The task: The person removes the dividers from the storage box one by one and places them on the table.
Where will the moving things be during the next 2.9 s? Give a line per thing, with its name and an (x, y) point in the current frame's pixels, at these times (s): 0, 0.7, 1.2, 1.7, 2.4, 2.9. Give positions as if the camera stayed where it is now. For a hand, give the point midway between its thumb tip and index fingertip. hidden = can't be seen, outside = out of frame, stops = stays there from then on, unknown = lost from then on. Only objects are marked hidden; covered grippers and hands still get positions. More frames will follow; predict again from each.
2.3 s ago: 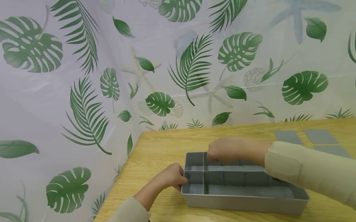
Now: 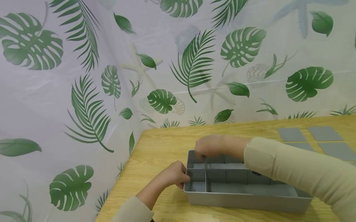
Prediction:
gray plastic divider: (206, 163) (206, 159) (206, 156) (217, 148) (239, 144) (267, 144)
right hand: (210, 154) (208, 145) (211, 144) (223, 139) (244, 132) (274, 138)

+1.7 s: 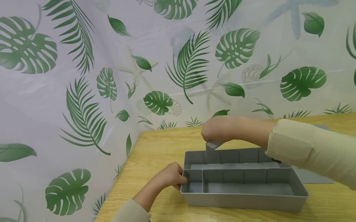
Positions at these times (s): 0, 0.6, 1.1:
gray plastic divider: (212, 149) (234, 144) (261, 144)
right hand: (218, 139) (238, 133) (268, 137)

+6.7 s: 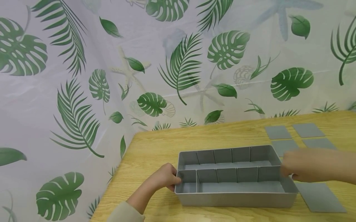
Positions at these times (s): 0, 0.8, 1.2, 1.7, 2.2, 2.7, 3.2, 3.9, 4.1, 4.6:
left hand: (185, 177) (185, 177) (185, 177) (185, 177) (184, 177) (184, 177) (185, 176) (184, 177) (185, 177) (183, 162)

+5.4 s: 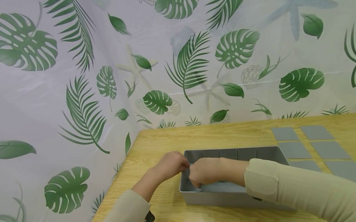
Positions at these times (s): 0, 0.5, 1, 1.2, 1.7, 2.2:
gray plastic divider: (201, 187) (201, 188) (200, 185) (199, 183) (197, 178) (213, 174)
right hand: (206, 178) (206, 176) (204, 172) (204, 171) (206, 162) (220, 160)

